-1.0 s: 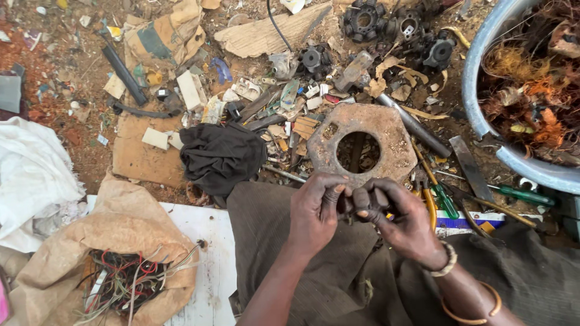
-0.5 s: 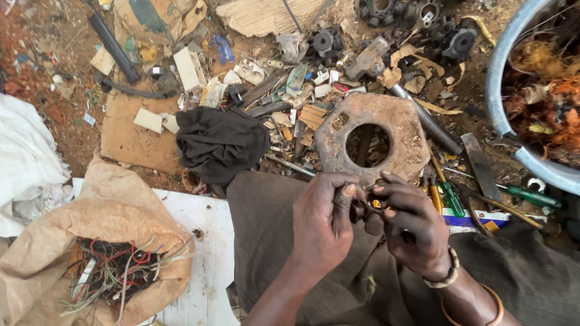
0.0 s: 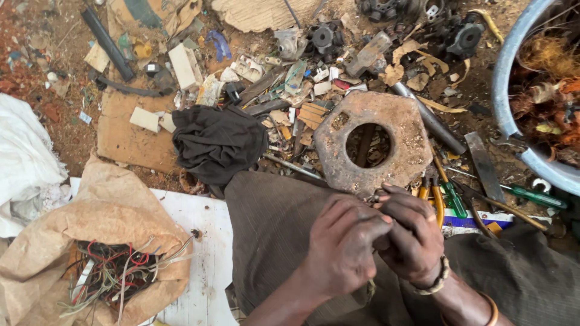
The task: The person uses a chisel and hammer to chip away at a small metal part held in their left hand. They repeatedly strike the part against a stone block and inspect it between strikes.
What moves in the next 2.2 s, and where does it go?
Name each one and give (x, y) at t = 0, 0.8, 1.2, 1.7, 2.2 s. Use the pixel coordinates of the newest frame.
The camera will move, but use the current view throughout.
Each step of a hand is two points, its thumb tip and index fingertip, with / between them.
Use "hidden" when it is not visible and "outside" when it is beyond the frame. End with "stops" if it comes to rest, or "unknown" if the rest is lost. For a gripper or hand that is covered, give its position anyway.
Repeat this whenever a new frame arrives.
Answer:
small dark metal motor stator: (380, 213) (372, 212) (365, 213) (389, 197) (386, 196)
left hand: (368, 211)/(374, 210) (358, 218)/(360, 214) (352, 183)/(355, 183) (215, 143)/(210, 143) (277, 172)/(268, 174)
right hand: (372, 227)/(382, 211) (375, 234)/(376, 223) (381, 219)/(377, 205) (395, 193)/(404, 182) (383, 211)/(403, 176)

